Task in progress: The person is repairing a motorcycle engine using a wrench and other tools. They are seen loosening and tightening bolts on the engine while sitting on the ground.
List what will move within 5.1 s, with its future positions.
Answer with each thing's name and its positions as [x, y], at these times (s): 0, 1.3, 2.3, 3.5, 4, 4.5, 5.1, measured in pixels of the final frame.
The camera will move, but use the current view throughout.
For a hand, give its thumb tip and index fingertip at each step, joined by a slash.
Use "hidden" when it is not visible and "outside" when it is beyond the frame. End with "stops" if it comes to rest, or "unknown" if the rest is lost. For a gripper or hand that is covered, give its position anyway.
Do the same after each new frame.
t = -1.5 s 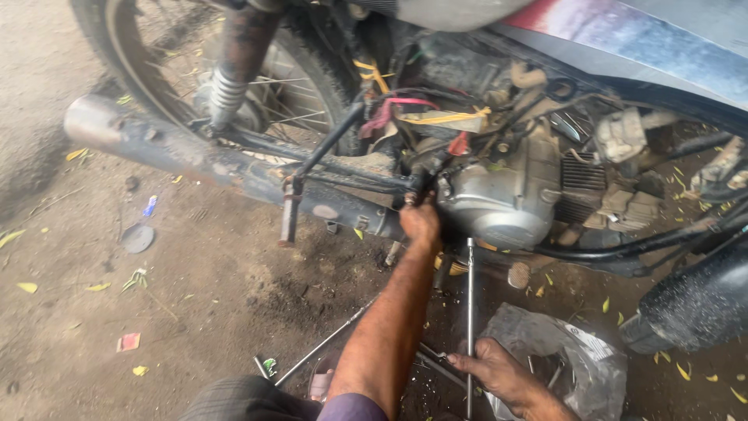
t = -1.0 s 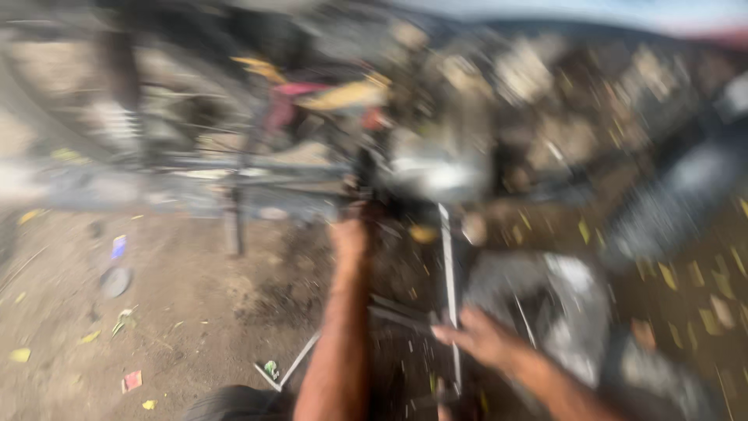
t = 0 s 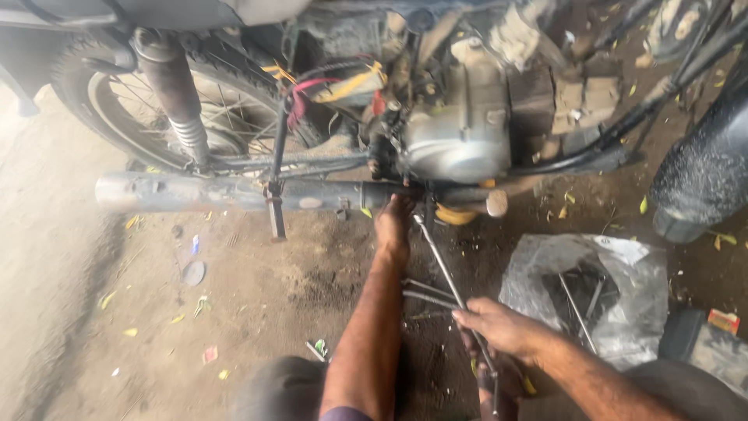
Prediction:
T-handle socket wrench: [457, 298] [409, 235] stops
left hand: [392, 197]/[404, 193] [394, 188]/[401, 186] [390, 287]/[398, 288] [428, 291]/[419, 286] [412, 286]/[426, 303] [413, 297]/[413, 280] [405, 303]/[398, 288]
right hand: [458, 312]/[462, 326] [405, 251]/[398, 244] [403, 245]/[401, 234] [403, 257]/[403, 259] [398, 256]/[398, 259] [394, 254]/[394, 257] [393, 245]/[394, 247]

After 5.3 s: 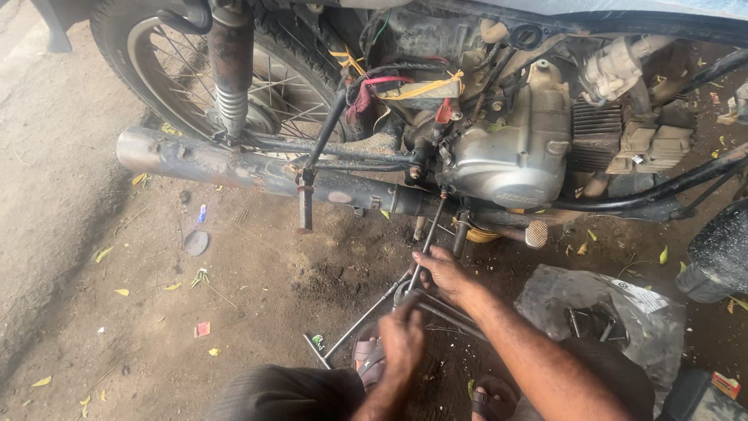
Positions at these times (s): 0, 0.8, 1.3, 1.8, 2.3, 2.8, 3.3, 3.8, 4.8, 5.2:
T-handle socket wrench: [425, 249] [426, 252] [426, 245] [428, 256] [429, 257] [434, 261] [429, 271] [444, 299] [447, 303] [444, 313]
left hand: [413, 310]/[419, 294] [410, 309]/[411, 300] [404, 305]/[401, 292] [413, 300]/[412, 307] [411, 313]/[418, 316] [425, 313]/[427, 302] [417, 182]/[431, 187] [423, 183]/[430, 175] [429, 186]/[440, 182] [393, 228]/[393, 221]
right hand: [415, 256]/[415, 258] [412, 268]/[414, 269] [416, 262]/[417, 264] [417, 260]/[418, 264] [415, 270]/[415, 270] [417, 264]/[418, 264] [420, 288]/[422, 286] [434, 333]/[433, 328] [438, 329]/[437, 327] [442, 337]/[441, 330]

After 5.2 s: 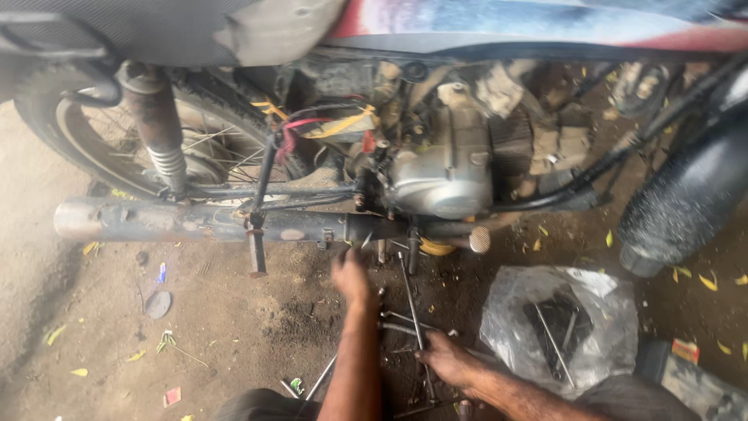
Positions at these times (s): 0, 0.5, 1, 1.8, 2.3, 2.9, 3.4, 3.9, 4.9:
T-handle socket wrench: [417, 327] [447, 329] [482, 326] [469, 304] [549, 353] [572, 261] [558, 249] [541, 253] [536, 254]
left hand: [356, 251]/[356, 245] [482, 333]/[483, 327] [435, 277]/[434, 271] [384, 194]/[392, 194] [383, 189]/[399, 193] [389, 198]/[397, 197] [389, 198]/[396, 198] stops
right hand: [418, 352]/[417, 344] [458, 378]/[454, 373] [484, 342]/[479, 345] [464, 312]/[463, 324] [558, 356]/[542, 338] [561, 266]/[560, 256] [556, 256]/[554, 248] [547, 257]/[546, 257] [535, 255]/[532, 251]

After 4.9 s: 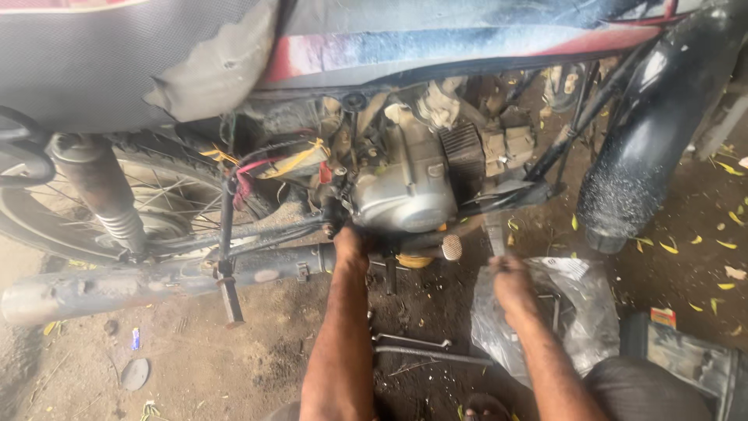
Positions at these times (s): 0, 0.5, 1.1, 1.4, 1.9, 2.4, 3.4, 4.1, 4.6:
T-handle socket wrench: [499, 251] [507, 242] [520, 257] [531, 263] [500, 264] [531, 234] [518, 255] [502, 260] [509, 261]
left hand: [349, 215]/[359, 217] [350, 218]/[357, 216] [343, 258]/[345, 255] [406, 268]/[405, 274] [380, 264]/[381, 269] [345, 218]/[333, 220] [348, 193]/[336, 184] stops
right hand: [498, 253]/[495, 249] [499, 246]/[497, 243] [511, 257]/[506, 244] [525, 262]/[517, 257] [502, 261]/[509, 243] [524, 231]/[525, 209] [516, 249]/[517, 227] [508, 254]/[503, 241] [504, 252]/[505, 236]

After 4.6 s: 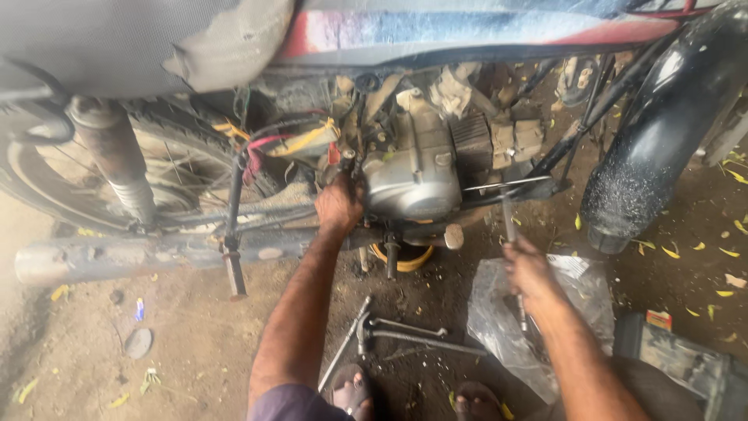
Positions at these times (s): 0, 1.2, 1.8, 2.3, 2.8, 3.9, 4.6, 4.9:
T-handle socket wrench: [514, 255] [605, 320] [524, 271] [510, 268] [500, 277] [484, 265] [470, 269] [478, 275]
left hand: [358, 183]/[348, 175] [374, 230]/[392, 216] [367, 218]/[387, 195] [372, 213]/[397, 188] [371, 215]/[415, 189] [478, 280]/[486, 292] [477, 280]/[480, 287] [482, 276]/[487, 285]
right hand: [509, 246]/[512, 231] [622, 296]/[611, 280] [555, 297]/[538, 281] [528, 297]/[516, 284] [515, 306]/[509, 297] [491, 316]/[502, 277] [495, 336]/[487, 324] [477, 350]/[474, 340]

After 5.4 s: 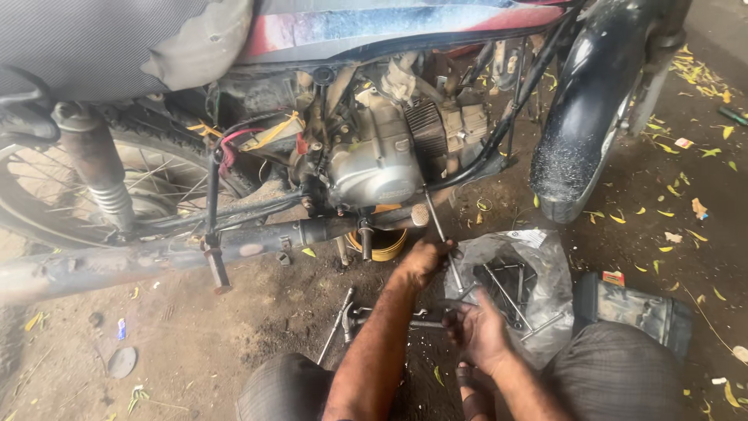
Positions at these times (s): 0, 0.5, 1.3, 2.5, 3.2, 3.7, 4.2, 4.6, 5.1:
T-handle socket wrench: [445, 246] [446, 242] [449, 241] [428, 298] [399, 318] [395, 330] stops
left hand: [454, 243]/[458, 245] [462, 255]/[457, 267] [460, 251]/[452, 258] [428, 321]/[422, 326] [405, 341]/[401, 346] [407, 355]/[401, 351] [334, 258]/[334, 268] [326, 195]/[327, 196] [340, 194]/[344, 198]
right hand: [473, 294]/[446, 304] [464, 308]/[466, 286] [465, 313]/[462, 308] [432, 182]/[423, 180] [443, 200]/[440, 205] [438, 202]/[436, 206] [475, 238]/[489, 237] [423, 152]/[429, 161] [412, 140]/[426, 156]

